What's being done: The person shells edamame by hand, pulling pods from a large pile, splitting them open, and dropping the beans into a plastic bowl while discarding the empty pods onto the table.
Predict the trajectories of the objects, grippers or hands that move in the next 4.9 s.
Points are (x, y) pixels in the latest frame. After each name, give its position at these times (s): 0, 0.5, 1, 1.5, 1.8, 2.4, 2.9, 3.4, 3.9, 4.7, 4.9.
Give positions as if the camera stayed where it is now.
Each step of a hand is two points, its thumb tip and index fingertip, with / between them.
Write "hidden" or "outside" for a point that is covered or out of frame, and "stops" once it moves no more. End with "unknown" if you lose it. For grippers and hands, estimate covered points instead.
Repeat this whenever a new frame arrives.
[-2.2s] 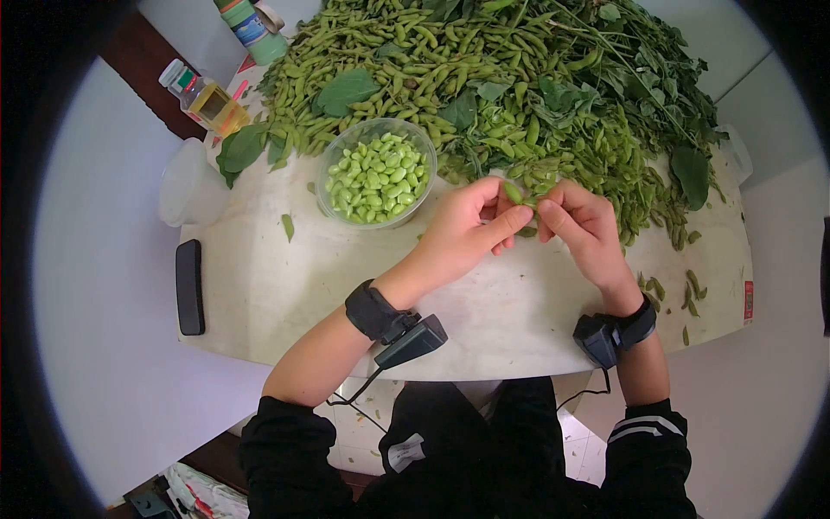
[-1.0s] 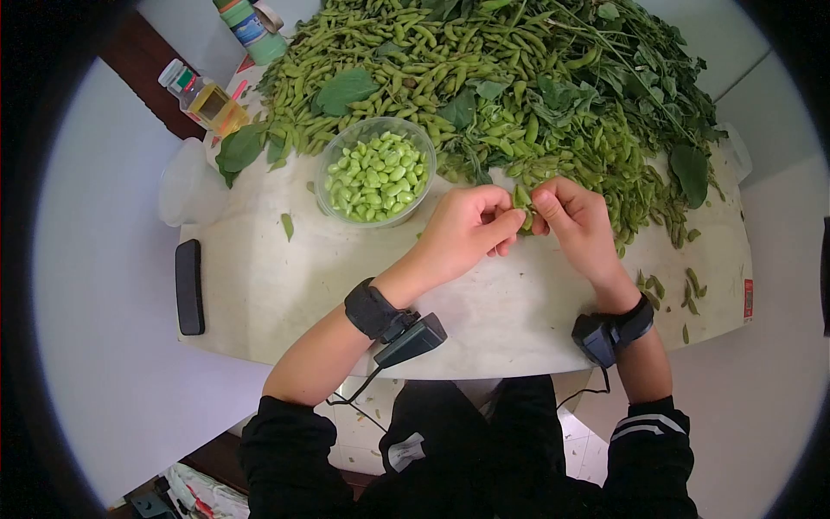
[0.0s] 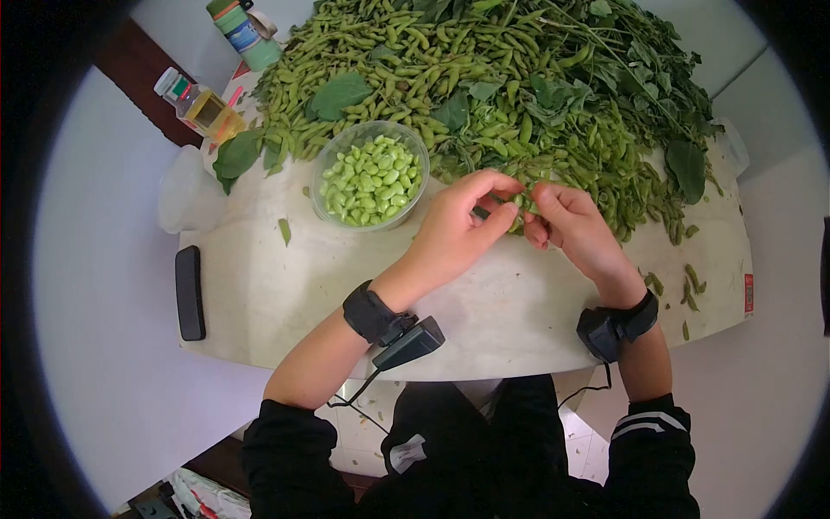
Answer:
green edamame pod: (523, 205) (515, 207) (524, 218) (514, 198) (518, 199) (520, 206) (526, 217) (524, 210) (522, 210) (520, 186) hidden
left hand: (512, 211)/(516, 191) (510, 201)/(513, 191) (516, 213)/(507, 202) (506, 202)/(506, 184) (504, 191)/(505, 186) (509, 200)/(507, 198) (514, 206)/(518, 205) (510, 202)/(511, 201) (509, 200)/(508, 200) (507, 193)/(507, 193) (499, 190)/(506, 193)
right hand: (539, 186)/(527, 219) (522, 205)/(521, 216) (530, 210)/(526, 197) (586, 175)/(573, 170) (549, 177)/(534, 192) (535, 192)/(527, 200) (532, 191)/(536, 219) (555, 174)/(540, 206) (556, 189)/(550, 208) (528, 191)/(519, 202) (585, 155)/(559, 154)

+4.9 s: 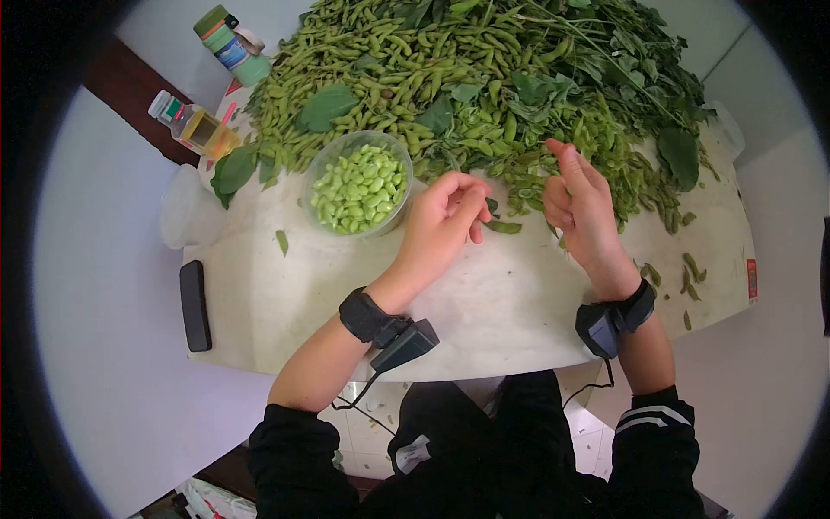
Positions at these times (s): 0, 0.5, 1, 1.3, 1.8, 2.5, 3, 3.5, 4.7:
dark green edamame pod: (503, 227) (506, 225) (496, 217) (501, 209) (499, 207) (497, 207) (495, 222) (492, 231) (511, 213)
left hand: (482, 190)/(490, 193) (473, 183)/(487, 195) (492, 198)/(495, 196) (501, 209)/(495, 210) (493, 206)/(495, 198) (481, 202)/(488, 194) (488, 217)/(481, 234) (486, 232)/(481, 250) (509, 225)/(501, 208)
right hand: (567, 148)/(542, 150) (508, 237)/(517, 224) (501, 214)/(507, 223) (503, 208)/(510, 228) (496, 217)/(501, 231) (502, 217)/(502, 231) (501, 224)/(501, 238) (499, 239)/(499, 254) (513, 192)/(517, 224)

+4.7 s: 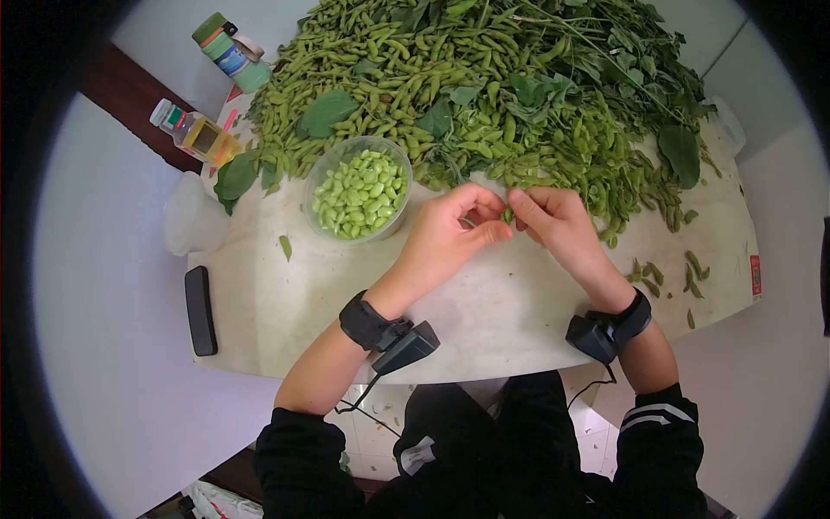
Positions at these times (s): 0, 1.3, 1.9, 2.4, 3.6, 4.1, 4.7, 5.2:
dark green edamame pod: (508, 215) (502, 209) (493, 194) (498, 208) (500, 214) (501, 214) (507, 218) (493, 235)
left hand: (509, 227)/(500, 210) (497, 208)/(494, 214) (485, 195)/(490, 202) (490, 197)/(492, 198) (492, 201)/(487, 207) (496, 208)/(493, 211) (503, 227)/(506, 223) (494, 209)/(502, 221)
right hand: (511, 194)/(516, 226) (508, 197)/(507, 226) (514, 195)/(527, 234) (507, 196)/(509, 231) (495, 229)/(506, 243) (501, 229)/(510, 226) (512, 238)/(511, 231) (494, 252)/(495, 251)

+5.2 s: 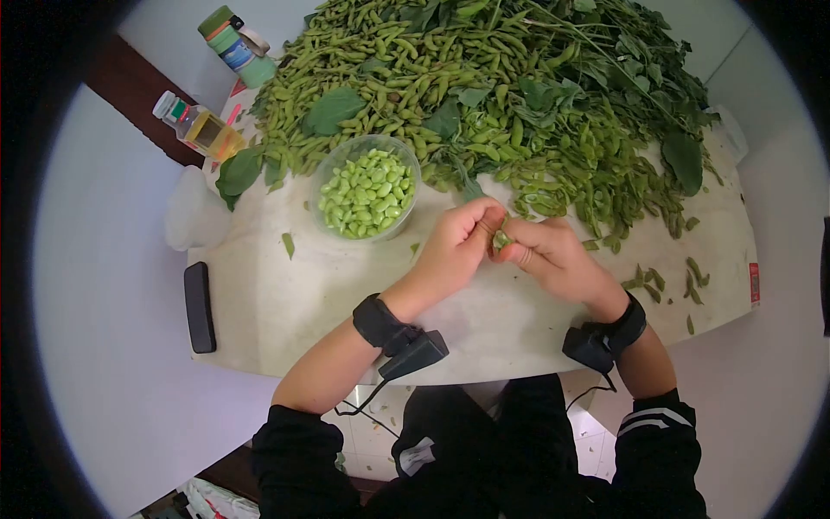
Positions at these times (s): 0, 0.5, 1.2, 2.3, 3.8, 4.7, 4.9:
dark green edamame pod: (501, 239) (508, 200) (511, 201) (502, 212) (523, 200) (522, 208) (513, 209)
left hand: (503, 212)/(509, 224) (485, 189)/(501, 199) (503, 206)/(505, 219) (499, 217)/(510, 228) (498, 204)/(504, 212) (508, 216)/(503, 228) (509, 218)/(498, 231)
right hand: (501, 255)/(502, 254) (527, 201)/(527, 208) (525, 206)/(524, 213) (515, 223)/(506, 210) (526, 199)/(521, 170) (519, 217)/(530, 202) (513, 225)/(519, 208)

